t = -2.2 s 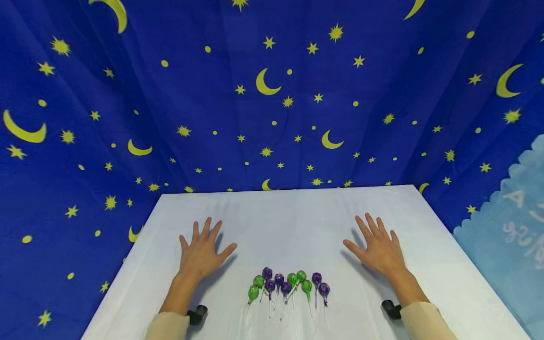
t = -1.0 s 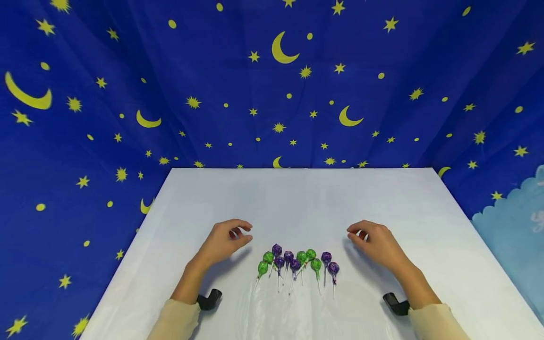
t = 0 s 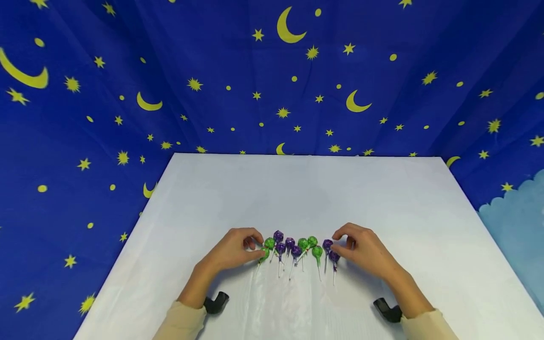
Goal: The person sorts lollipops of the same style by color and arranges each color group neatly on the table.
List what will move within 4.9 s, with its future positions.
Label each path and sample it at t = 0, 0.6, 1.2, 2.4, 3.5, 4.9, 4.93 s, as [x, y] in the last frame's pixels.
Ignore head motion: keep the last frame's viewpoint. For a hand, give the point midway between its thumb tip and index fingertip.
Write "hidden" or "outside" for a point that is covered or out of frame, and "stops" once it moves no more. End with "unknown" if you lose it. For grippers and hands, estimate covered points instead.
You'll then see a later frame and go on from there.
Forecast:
green lollipop: [317, 252] [317, 252] [317, 251] [318, 251] [323, 218] [314, 191] [314, 190]
right hand: [331, 246] [315, 252] [314, 252] [314, 251] [320, 218] [310, 190] [310, 190]

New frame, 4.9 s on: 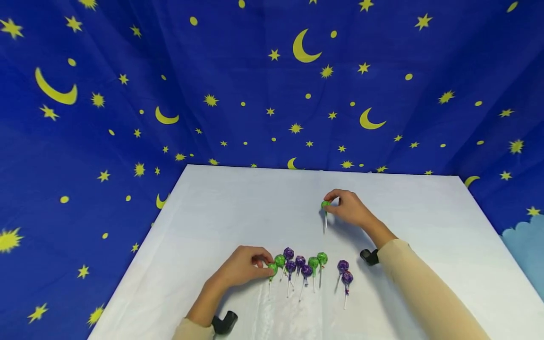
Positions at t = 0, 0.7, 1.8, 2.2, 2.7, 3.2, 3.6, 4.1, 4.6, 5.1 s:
green lollipop: [326, 205] [321, 195] [317, 190] stops
right hand: [322, 204] [319, 193] [314, 188] [316, 187] [316, 183] [322, 198] [325, 210] [324, 226] [321, 248] [317, 258]

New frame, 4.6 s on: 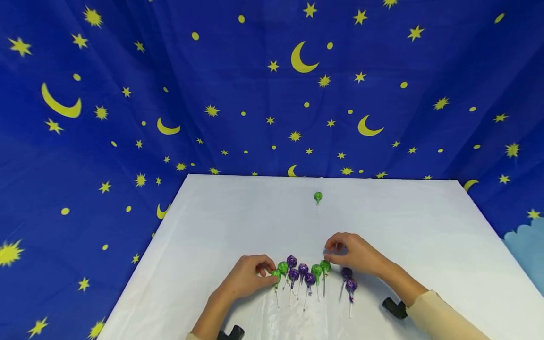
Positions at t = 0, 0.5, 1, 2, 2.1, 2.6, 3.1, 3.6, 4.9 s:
green lollipop: [276, 275] [276, 275] [276, 274] [273, 271] [273, 269] [276, 254] [281, 243] [288, 232] [300, 207]
left hand: [275, 277] [276, 276] [276, 275] [273, 273] [273, 270] [276, 255] [281, 244] [288, 233] [299, 208]
right hand: [323, 255] [319, 265] stops

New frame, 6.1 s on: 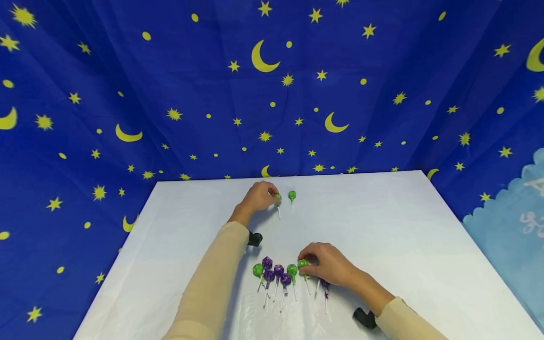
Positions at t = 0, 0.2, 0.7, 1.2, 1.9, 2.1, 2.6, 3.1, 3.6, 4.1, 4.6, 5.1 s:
left hand: [277, 198] [279, 197] [282, 194] [281, 191] [275, 194] [275, 196] [269, 211] [261, 228] [257, 247] [255, 259] [257, 268] [258, 269]

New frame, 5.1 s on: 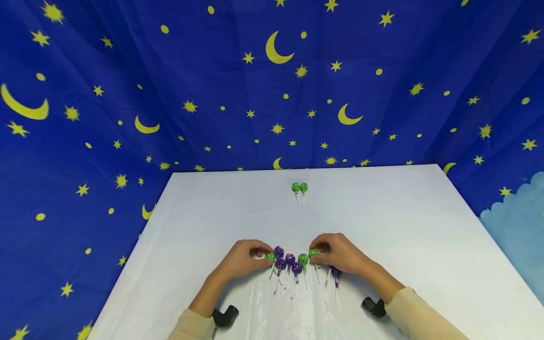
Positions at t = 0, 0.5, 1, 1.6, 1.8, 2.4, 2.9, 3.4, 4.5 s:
green lollipop: [314, 254] [314, 246] [317, 223] [314, 207] [314, 203] [313, 193] [313, 190] stops
right hand: [308, 256] [309, 247] [312, 224] [310, 207] [311, 203] [310, 193] [309, 190] [308, 188] [311, 184]

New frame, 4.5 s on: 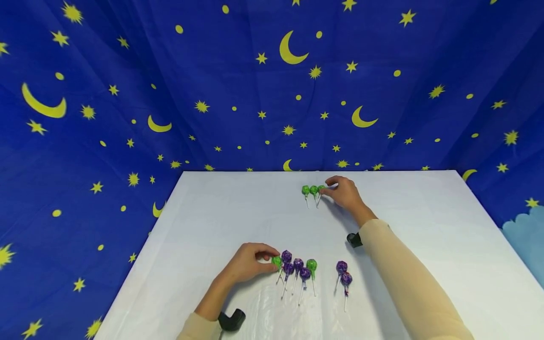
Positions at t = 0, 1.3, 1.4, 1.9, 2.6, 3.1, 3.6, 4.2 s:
green lollipop: [276, 262] [276, 262] [276, 262] [276, 262] [276, 262] [277, 263] [275, 259] [275, 248]
right hand: [322, 187] [316, 219] [317, 224] [313, 244] [310, 265] stops

